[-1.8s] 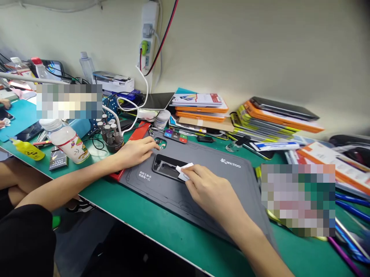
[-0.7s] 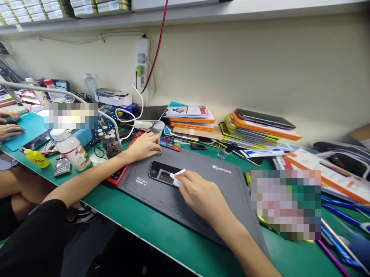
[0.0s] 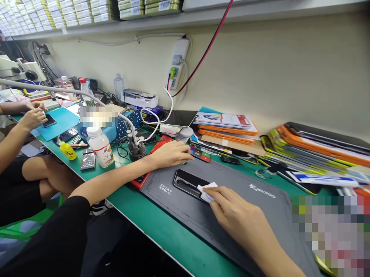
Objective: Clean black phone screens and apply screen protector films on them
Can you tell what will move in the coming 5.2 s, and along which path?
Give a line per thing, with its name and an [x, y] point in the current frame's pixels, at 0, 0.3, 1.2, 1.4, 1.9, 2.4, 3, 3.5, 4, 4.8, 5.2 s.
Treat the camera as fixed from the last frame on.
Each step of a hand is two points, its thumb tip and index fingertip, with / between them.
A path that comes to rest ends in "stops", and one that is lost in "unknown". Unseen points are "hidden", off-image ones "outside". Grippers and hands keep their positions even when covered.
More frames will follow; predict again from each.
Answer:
white cleaning wipe: [207, 191] [206, 192] [207, 193] [208, 195] hidden hidden [213, 186] [212, 186] [218, 188] stops
left hand: [189, 161]/[191, 161] [202, 174]/[197, 175] [201, 171]/[197, 174] [200, 167]/[197, 167] [190, 157]/[193, 162] [187, 147]/[183, 151] [190, 155]/[183, 155] [195, 166]/[198, 170] [203, 169]/[197, 171] [202, 165]/[195, 169] [204, 168]/[198, 172]

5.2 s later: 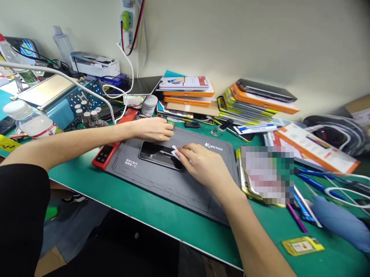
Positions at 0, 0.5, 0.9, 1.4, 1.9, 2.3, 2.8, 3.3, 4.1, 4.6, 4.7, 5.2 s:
white cleaning wipe: [176, 152] [175, 152] [174, 151] [174, 154] [186, 155] [195, 154] [190, 152] [190, 152] [175, 164] [175, 156] [176, 157] [178, 159]
left hand: [165, 138]/[160, 142] [163, 132]/[160, 134] [161, 134]/[158, 137] [146, 119]/[145, 119] [144, 119]/[143, 121] [140, 122]/[140, 119] [146, 127]/[145, 126] [149, 135]/[144, 131] [148, 140]/[139, 141] [146, 139]/[137, 140] [146, 138]/[137, 140] [147, 142]/[137, 141]
right hand: [178, 153]/[177, 152] [177, 152]/[177, 152] [176, 153]/[175, 150] [177, 154]/[174, 152] [189, 151]/[184, 151] [196, 145]/[194, 143] [194, 145]/[187, 140] [191, 149]/[189, 147] [177, 168]/[170, 163] [177, 167]/[172, 159] [178, 169]/[172, 160] [179, 171]/[174, 162]

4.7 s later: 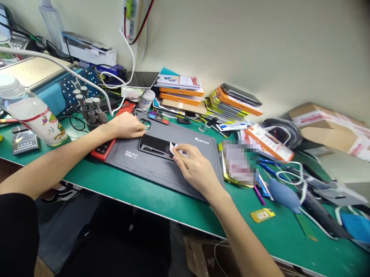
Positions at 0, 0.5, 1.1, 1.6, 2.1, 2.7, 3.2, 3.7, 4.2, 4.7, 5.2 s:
left hand: [144, 132]/[134, 133] [145, 135]/[134, 134] [145, 134]/[134, 135] [144, 134]/[134, 135] [141, 117]/[143, 116] [138, 122]/[143, 120] [138, 123]/[141, 120] [138, 124]/[142, 123] [136, 123]/[140, 121] [139, 122]/[140, 121] [141, 127]/[139, 127]
right hand: [176, 160]/[169, 152] [177, 162]/[171, 154] [176, 162]/[170, 154] [176, 156]/[171, 151] [178, 155]/[172, 146] [176, 158]/[172, 146] [180, 156]/[172, 154] [178, 156]/[172, 151] [176, 151]/[170, 148] stops

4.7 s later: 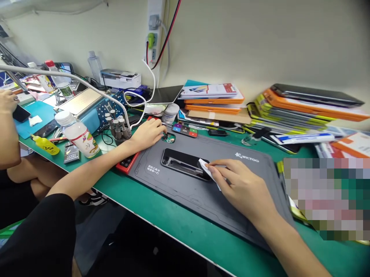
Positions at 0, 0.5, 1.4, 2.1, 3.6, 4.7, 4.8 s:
white cleaning wipe: [205, 167] [202, 164] [202, 165] [202, 165] [199, 164] [178, 157] [180, 158]
left hand: [163, 135]/[164, 133] [166, 140]/[163, 139] [160, 126]/[161, 129] [163, 134]/[165, 135] [169, 150]/[163, 147] [168, 147]/[160, 148] [168, 147]/[159, 148]
right hand: [211, 169]/[208, 172] [209, 169]/[204, 168] [208, 168]/[202, 167] [209, 169]/[201, 166] [204, 171]/[201, 168] [172, 177]/[177, 154] [174, 177]/[178, 155]

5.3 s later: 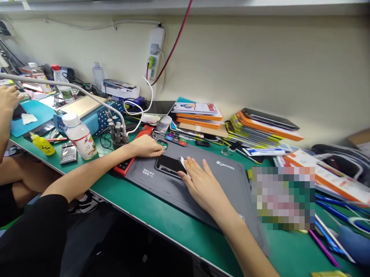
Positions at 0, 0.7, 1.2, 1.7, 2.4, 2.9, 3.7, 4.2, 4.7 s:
white cleaning wipe: [183, 162] [171, 156] [154, 156] [190, 164] [189, 158] [185, 157] [182, 165] [185, 162] [188, 158]
left hand: [161, 151]/[153, 152] [162, 148]/[154, 150] [160, 141]/[152, 145] [162, 144]/[153, 147] [162, 144]/[152, 146] [163, 145]/[152, 147] stops
right hand: [178, 173]/[181, 160] [161, 171]/[168, 154] [145, 175]/[155, 155] [182, 178]/[188, 161] [179, 171]/[188, 156] [176, 169]/[184, 155] [173, 182]/[182, 162] [175, 176]/[184, 158] [186, 170]/[189, 156]

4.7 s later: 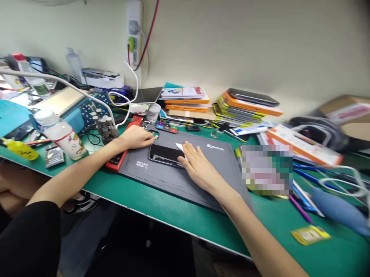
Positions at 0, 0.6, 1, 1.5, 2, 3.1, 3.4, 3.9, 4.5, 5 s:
white cleaning wipe: [180, 147] [180, 150] [183, 152] [201, 146] [185, 160] [180, 153] [179, 156] [175, 153] [159, 147] [150, 146]
left hand: [155, 139]/[145, 143] [154, 140]/[145, 144] [153, 139]/[144, 142] [153, 138]/[143, 142] [153, 138]/[144, 142] [154, 139]/[146, 142] [154, 139]/[146, 143] [155, 140]/[146, 143] [153, 135]/[145, 140] [151, 130]/[144, 137]
right hand: [179, 159]/[181, 144] [186, 158]/[180, 145] [189, 153]/[189, 155] [216, 143]/[209, 146] [189, 163]/[184, 146] [169, 168]/[175, 150] [168, 172]/[173, 152] [166, 170]/[170, 151] [146, 162]/[153, 144] [137, 162]/[147, 143]

